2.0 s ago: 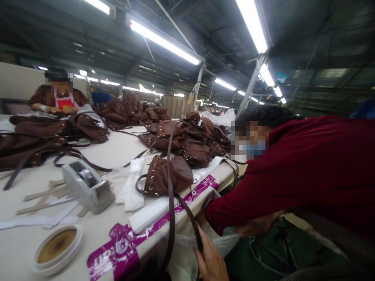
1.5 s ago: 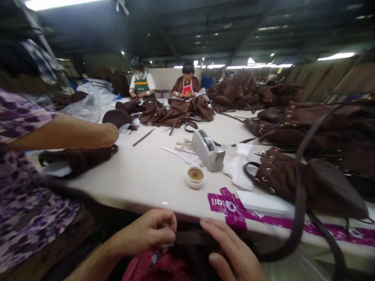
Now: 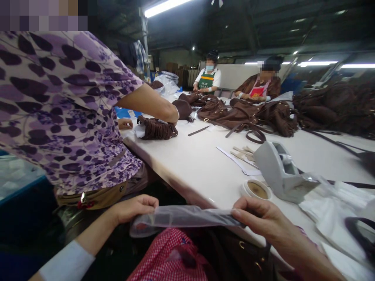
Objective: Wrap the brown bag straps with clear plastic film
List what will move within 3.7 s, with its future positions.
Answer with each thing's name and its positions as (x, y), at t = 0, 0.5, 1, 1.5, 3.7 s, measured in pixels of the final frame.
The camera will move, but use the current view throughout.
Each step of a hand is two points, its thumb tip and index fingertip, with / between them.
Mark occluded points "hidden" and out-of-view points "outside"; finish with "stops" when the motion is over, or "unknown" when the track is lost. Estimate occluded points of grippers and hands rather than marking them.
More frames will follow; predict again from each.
brown drawstring bag with long strap: (243, 256) (231, 253) (230, 258) (228, 262) hidden
clear plastic film sleeve: (185, 217) (192, 224) (203, 244) (207, 235) hidden
left hand: (157, 213)/(154, 217) (194, 226)/(188, 235) (203, 242)/(197, 248) (206, 234)/(198, 242) outside
right hand: (230, 210)/(237, 223) (217, 224)/(218, 234) (219, 248)/(222, 258) (242, 267)/(230, 257) unknown

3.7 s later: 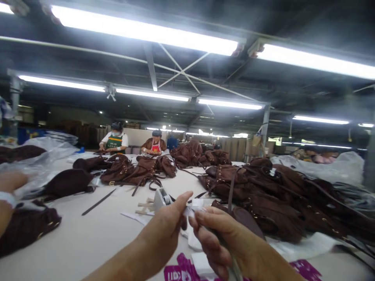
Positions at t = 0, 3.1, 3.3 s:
clear plastic film sleeve: (192, 212) (142, 259) (147, 214)
left hand: (182, 223)/(190, 193) (109, 279)/(129, 253) (118, 249)/(118, 267)
right hand: (193, 214)/(189, 226) (173, 264)/outside (163, 193)/(180, 228)

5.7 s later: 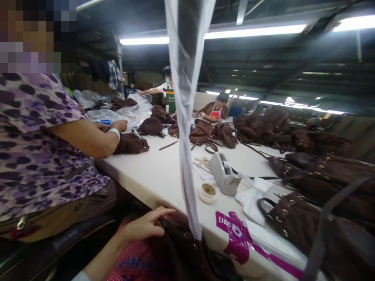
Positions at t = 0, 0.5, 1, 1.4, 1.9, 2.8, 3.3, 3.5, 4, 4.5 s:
brown drawstring bag with long strap: (190, 258) (165, 248) (179, 167) hidden hidden hidden (149, 240) (144, 246) (129, 244) (121, 228)
clear plastic film sleeve: hidden hidden (180, 156) (180, 150) (195, 154) (172, 162) (174, 175) (175, 177) (154, 152) (160, 132)
left hand: (163, 236)/(177, 215) (143, 233)/(149, 229) unknown

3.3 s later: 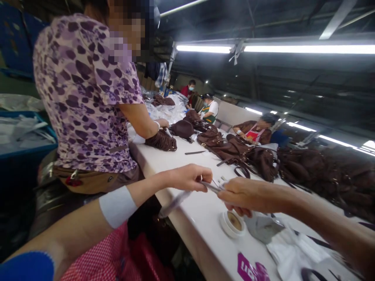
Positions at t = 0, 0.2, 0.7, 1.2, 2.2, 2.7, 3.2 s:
brown drawstring bag with long strap: (167, 246) (164, 251) (146, 239) (150, 222) (155, 218) (158, 215) (169, 226)
clear plastic film sleeve: (208, 187) (212, 191) (192, 155) (212, 137) (241, 141) (246, 98) (232, 119)
left hand: (206, 194)/(207, 188) (202, 188)/(204, 189) (172, 181)/(172, 184) (186, 171)/(188, 173) (206, 150)/(208, 154) (239, 119)/(236, 123) (201, 154)/(209, 144)
right hand: (216, 193)/(228, 211) (206, 180)/(220, 209) (198, 138)/(192, 146) (235, 113)/(226, 112) (253, 117)/(241, 120) (284, 63)/(274, 39) (252, 92)/(248, 81)

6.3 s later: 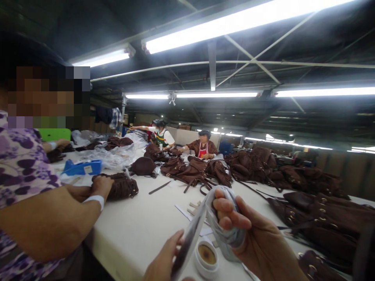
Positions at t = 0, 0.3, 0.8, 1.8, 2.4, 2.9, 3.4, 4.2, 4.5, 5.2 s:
brown drawstring bag with long strap: hidden hidden hidden outside outside (137, 248) (134, 248) (93, 269) outside hidden
clear plastic film sleeve: (218, 217) (221, 220) (214, 214) (155, 188) (163, 147) (188, 115) (195, 128) (197, 241) (227, 267) (201, 226)
left hand: (193, 280)/(186, 234) (203, 226)/(205, 234) (196, 253)/(200, 274) (150, 222)/(151, 225) (158, 173)/(156, 172) (182, 159)/(181, 152) (178, 167)/(176, 166) (155, 228)/(170, 211) (161, 266)/(168, 246) (173, 206)/(193, 186)
right hand: (236, 200)/(219, 195) (239, 196)/(221, 192) (221, 201)/(211, 192) (162, 190)/(160, 194) (173, 143)/(180, 143) (189, 118)/(197, 116) (204, 121)/(209, 117) (235, 267)/(249, 269) (260, 231)/outside (206, 177)/(218, 249)

